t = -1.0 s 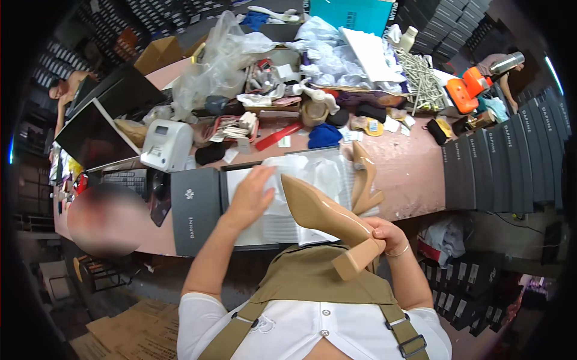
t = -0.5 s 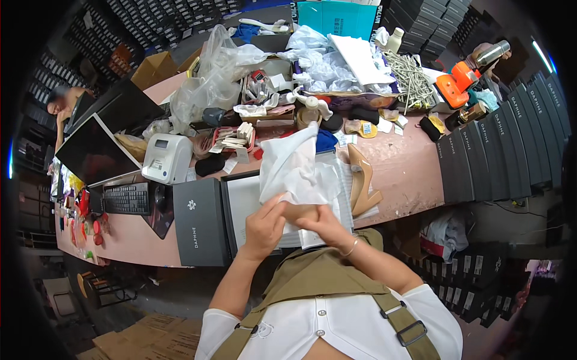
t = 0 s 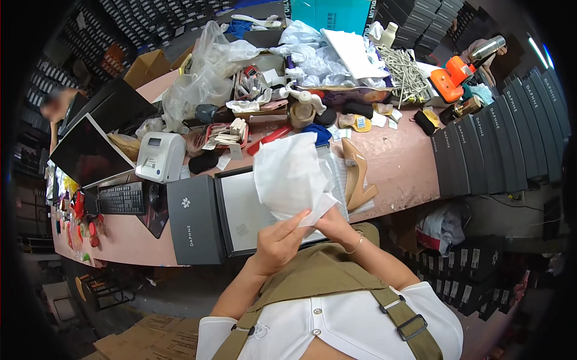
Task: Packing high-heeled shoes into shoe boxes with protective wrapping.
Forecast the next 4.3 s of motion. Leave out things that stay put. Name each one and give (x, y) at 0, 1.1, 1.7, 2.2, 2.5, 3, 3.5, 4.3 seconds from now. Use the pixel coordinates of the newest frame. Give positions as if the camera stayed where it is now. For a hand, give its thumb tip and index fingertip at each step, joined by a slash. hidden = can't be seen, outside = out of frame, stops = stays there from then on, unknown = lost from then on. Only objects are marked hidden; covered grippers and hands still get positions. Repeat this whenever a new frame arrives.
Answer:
beige high-heeled shoe: (298, 187) (395, 143) (334, 174) (335, 188) stops
beige high-heeled shoe: (355, 176) (355, 176) (355, 176) (382, 167) (402, 205) (357, 198) (368, 190) (390, 175)
white fabric shoe bag: (293, 178) (390, 148) (326, 183) (331, 193) stops
white fabric shoe bag: (318, 174) (318, 174) (314, 135) (308, 122) (337, 168) (334, 153) (368, 176) (389, 175)
left hand: (299, 231)/(306, 221) (328, 194)/(315, 171) (282, 165)/(279, 172) (275, 141)/(274, 137) (312, 188)/(316, 169) (316, 192)/(332, 167) (364, 239)/(386, 223) (370, 256)/(387, 243)
right hand: (306, 211)/(303, 192) (384, 187)/(381, 175) (316, 211)/(318, 190) (385, 193)/(389, 183) (457, 224)/(422, 202) (398, 211)/(377, 198) (387, 212)/(371, 200) (372, 195)/(377, 188)

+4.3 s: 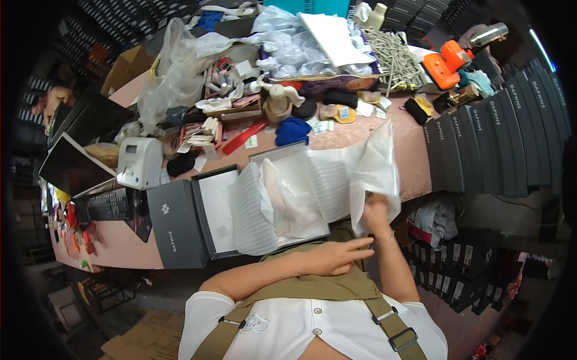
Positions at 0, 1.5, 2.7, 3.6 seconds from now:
beige high-heeled shoe: (377, 175) hidden (301, 189) hidden
white fabric shoe bag: (376, 175) hidden (295, 187) hidden
white ribbed foam wrapping sheet: (293, 196) (323, 191) (327, 184) hidden
dark gray shoe box lid: (217, 212) (217, 212) (225, 208) (289, 197)
left hand: (350, 264)/(368, 253) (310, 188)/(307, 174) (259, 212)/(249, 204) (283, 222)/(270, 208)
right hand: (357, 196)/(363, 187) (395, 161)/(393, 152) (356, 203)/(356, 201) (321, 188)/(322, 183)

